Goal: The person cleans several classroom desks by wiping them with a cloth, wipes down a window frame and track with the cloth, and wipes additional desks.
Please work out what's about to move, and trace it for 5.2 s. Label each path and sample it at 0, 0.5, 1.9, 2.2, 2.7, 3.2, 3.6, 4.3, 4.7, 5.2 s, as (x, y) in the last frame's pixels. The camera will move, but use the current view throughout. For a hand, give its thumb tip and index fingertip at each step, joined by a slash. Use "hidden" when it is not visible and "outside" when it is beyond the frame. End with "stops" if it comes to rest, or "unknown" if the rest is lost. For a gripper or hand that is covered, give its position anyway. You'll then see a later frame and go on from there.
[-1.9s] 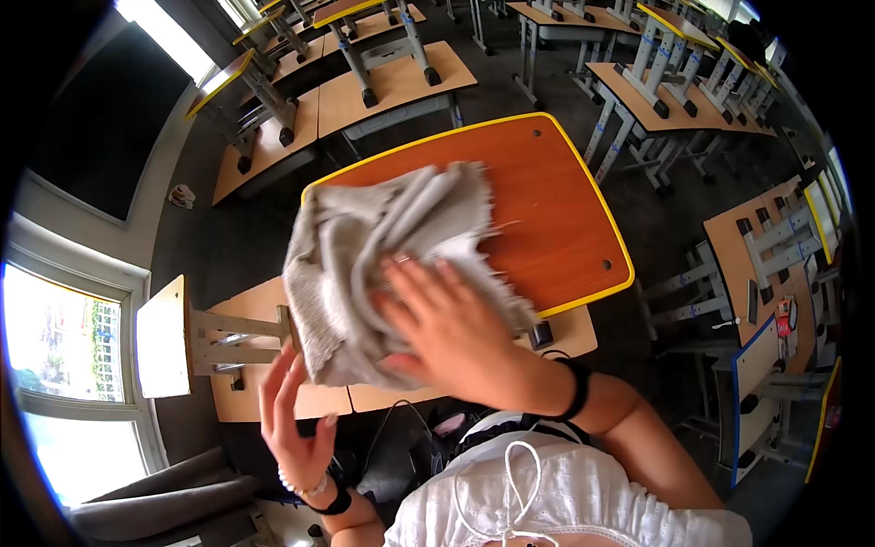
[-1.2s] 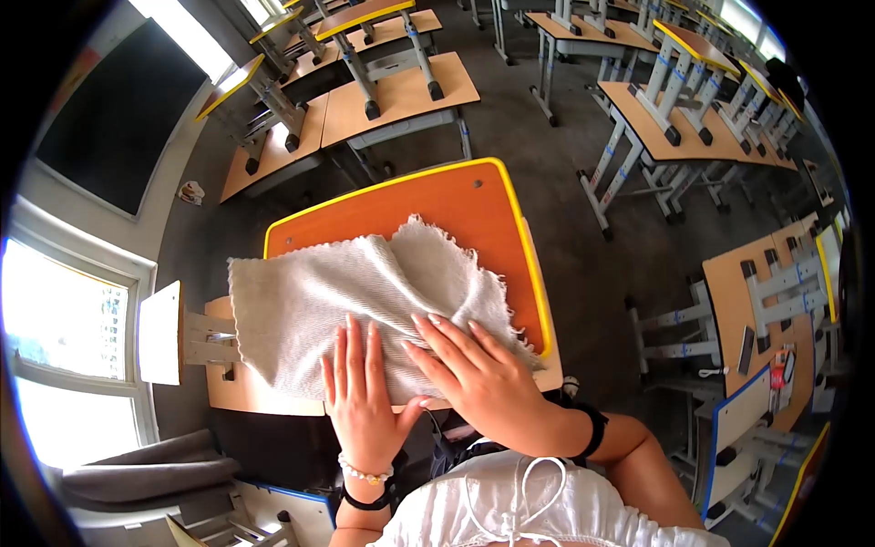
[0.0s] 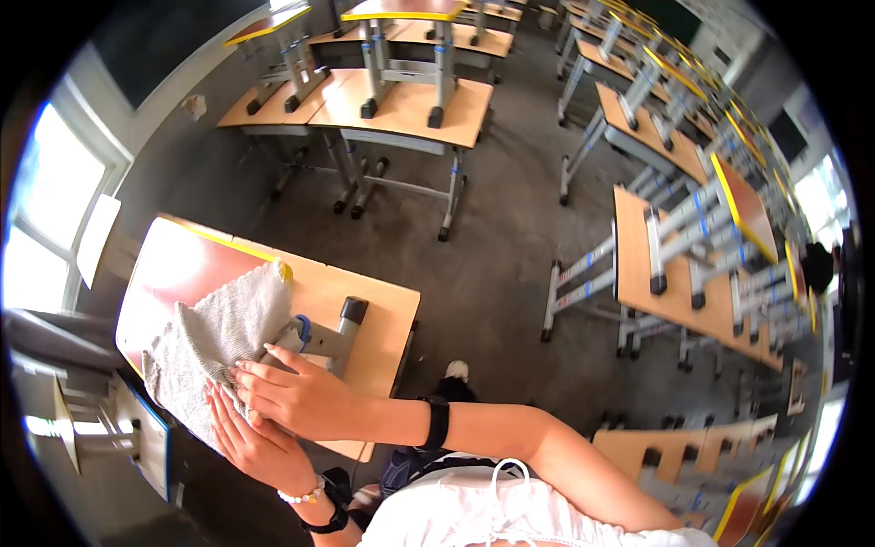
light gray cleaning cloth: (219, 349) (345, 312) (432, 11) (400, 12) (436, 10) (441, 8) (438, 11) (441, 15) (443, 5) (446, 8)
left hand: (251, 411)/(219, 387) (402, 339)/(386, 298) (422, 25)/(416, 21) (375, 17)/(376, 4) (441, 26)/(436, 8) (462, 17)/(452, 7) (456, 33)/(446, 16) (458, 38)/(450, 23) (464, 25)/(445, 4) (464, 25)/(456, 8)
right hand: (263, 411)/(245, 387) (428, 275)/(414, 267) (446, 14)/(438, 9) (403, 10)/(393, 3) (459, 17)/(437, 7) (459, 6)/(451, 2) (451, 17)/(439, 13) (453, 21)/(441, 17) (450, 3)/(442, 1) (461, 13)/(452, 7)

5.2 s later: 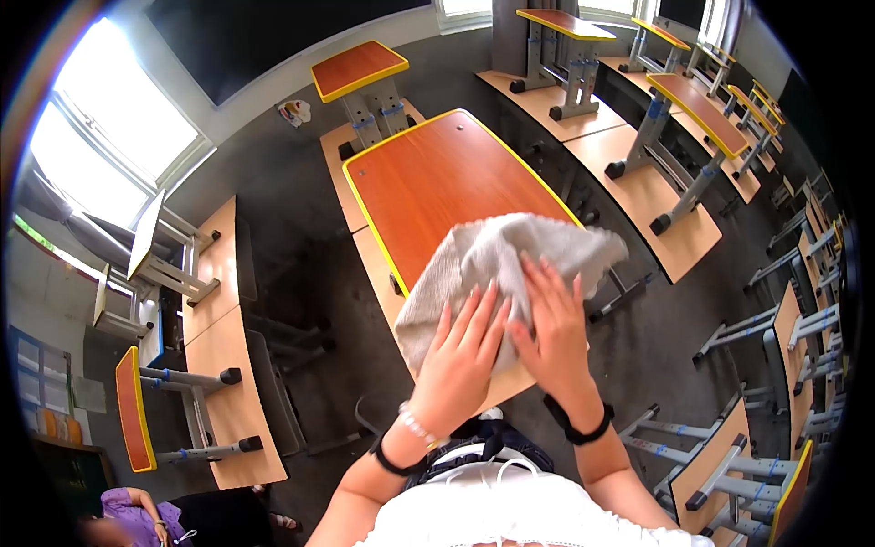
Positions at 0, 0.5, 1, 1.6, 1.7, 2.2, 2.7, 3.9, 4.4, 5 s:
light gray cleaning cloth: (492, 280) (452, 246) (443, 230) (375, 115) (356, 49) (436, 211) (452, 257) (404, 237) (456, 235) (464, 242)
left hand: (480, 358)/(505, 302) (394, 276)/(417, 205) (352, 249)/(348, 229) (260, 98)/(252, 109) (235, 37)/(232, 42) (363, 308)/(368, 295) (336, 336)/(349, 326) (295, 220)/(320, 206) (444, 340)/(454, 277) (429, 316)/(437, 293)
right hand: (501, 326)/(521, 274) (471, 243)/(468, 189) (430, 182)/(430, 159) outside outside (596, 286)/(566, 268) (640, 308)/(628, 329) (497, 328)/(502, 265) (569, 320)/(567, 288) (506, 313)/(504, 299)

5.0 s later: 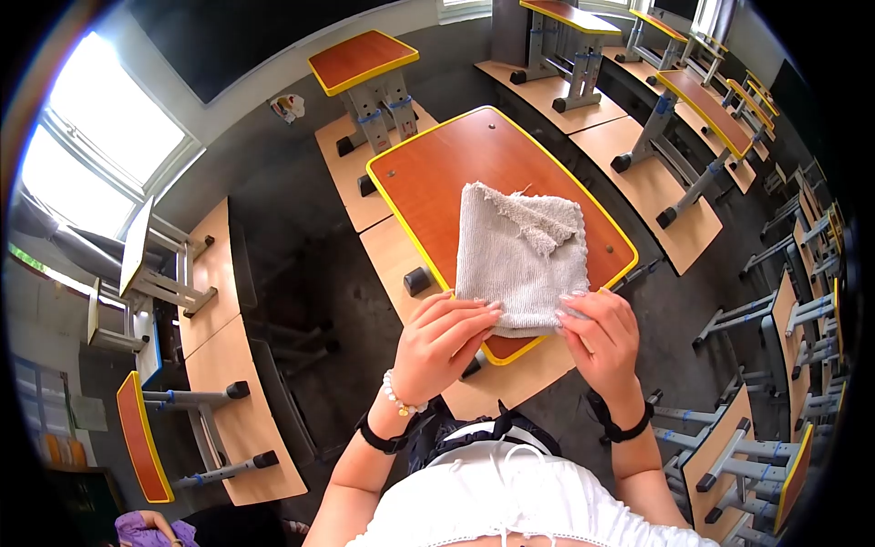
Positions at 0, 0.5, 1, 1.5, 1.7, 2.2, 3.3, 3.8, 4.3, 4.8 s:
light gray cleaning cloth: (521, 257) (572, 306) (535, 269) (525, 298) (497, 205) (535, 308) (444, 204) (407, 176) (367, 120) (334, 75)
left hand: (484, 335)/(497, 313) (487, 284)/(476, 264) (461, 216)/(464, 171) (503, 347)/(504, 271) (471, 219)/(467, 169) (515, 366)/(512, 306) (424, 216)/(425, 186) (384, 206)/(392, 165) (339, 132)/(355, 109) (315, 83)/(323, 70)
right hand: (562, 328)/(565, 316) (659, 260)/(646, 251) (567, 250)/(558, 203) (542, 343)/(539, 273) (499, 229)/(493, 178) (554, 369)/(547, 303) (437, 236)/(447, 199) (390, 199)/(408, 180) (357, 144)/(369, 128) (316, 97)/(331, 75)

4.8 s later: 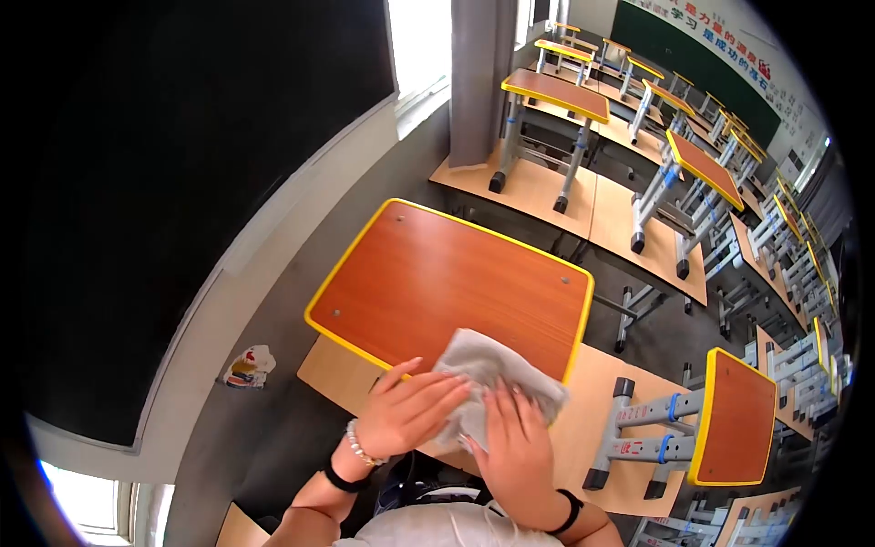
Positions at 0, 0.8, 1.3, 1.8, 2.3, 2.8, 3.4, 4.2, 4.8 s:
light gray cleaning cloth: (492, 383) (533, 389) (358, 318) (365, 325) (518, 391) (532, 345) (365, 299) (510, 377) (352, 306)
left hand: (440, 408)/(465, 384) (499, 411)/(520, 391) (311, 344)/(326, 322) (325, 350)/(337, 321) (492, 429)/(510, 376) (359, 353)/(352, 301) (350, 376)/(307, 318) (464, 421)/(482, 361) (319, 344)/(326, 299)
right hand: (472, 435)/(491, 389) (519, 446)/(537, 405) (356, 351)/(351, 312) (357, 367)/(359, 324) (505, 446)/(530, 390) (524, 383)/(565, 315) (376, 352)/(359, 269) (492, 429)/(506, 370) (331, 340)/(338, 299)

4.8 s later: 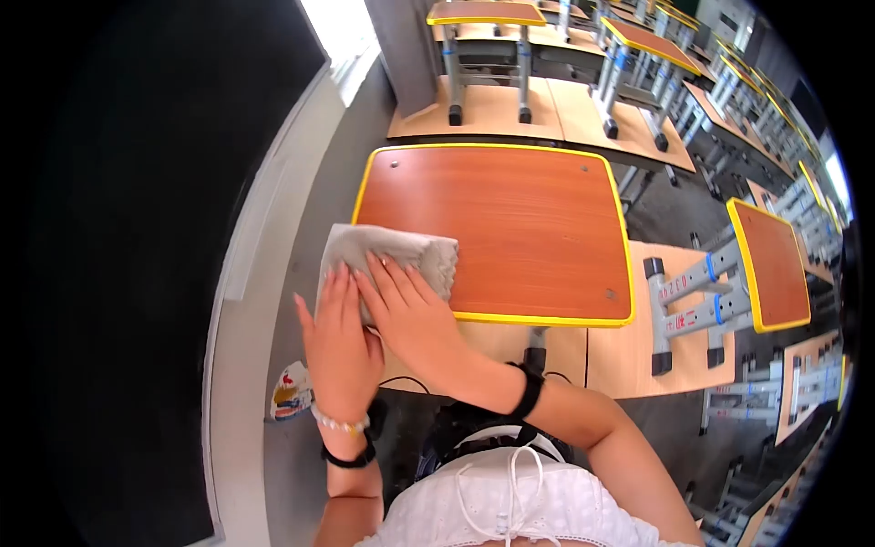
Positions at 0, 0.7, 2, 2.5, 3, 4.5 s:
light gray cleaning cloth: (383, 271) (620, 337) (762, 443) (794, 392) (802, 329) (710, 104)
left hand: (363, 329)/(352, 275) (580, 384)/(609, 351) (762, 439)/(762, 435) (792, 390)/(791, 386) (801, 332)/(798, 327) (720, 108)/(716, 106)
right hand: (375, 317)/(366, 270) (618, 383)/(621, 352) (760, 454)/(763, 448) (797, 399)/(798, 395) (804, 332)/(802, 326) (717, 116)/(708, 112)

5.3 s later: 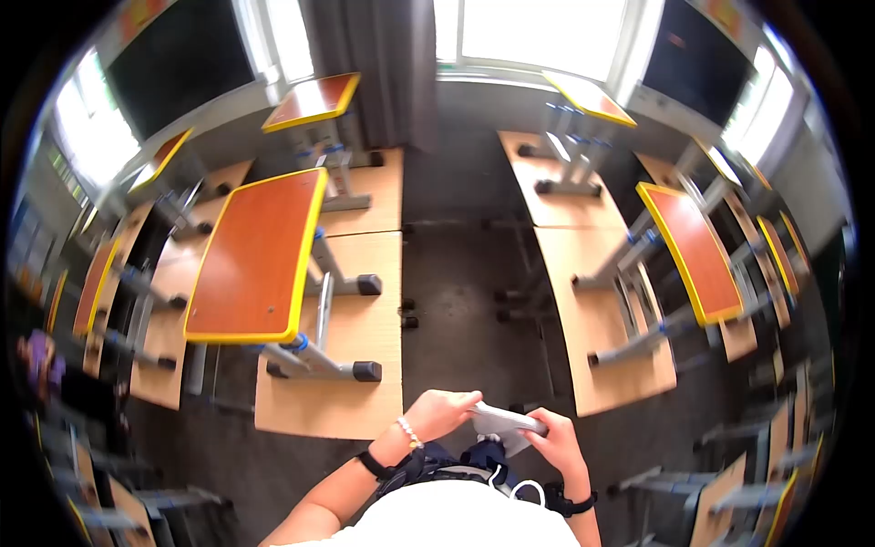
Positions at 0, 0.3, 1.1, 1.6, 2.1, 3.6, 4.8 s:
light gray cleaning cloth: (506, 425) (430, 378) (236, 235) (276, 281) (309, 207) (273, 278) (268, 282)
left hand: (473, 415)/(472, 404) (396, 395)/(379, 387) (247, 316)/(215, 299) (234, 331)/(207, 309) (233, 326)/(203, 326) (297, 301)/(281, 291) (305, 333)/(263, 289)
right hand: (520, 432)/(527, 422) (459, 355)/(450, 338) (270, 236)/(235, 225) (329, 286)/(274, 274) (332, 188)/(303, 191) (308, 253)/(278, 275) (314, 269)/(267, 277)

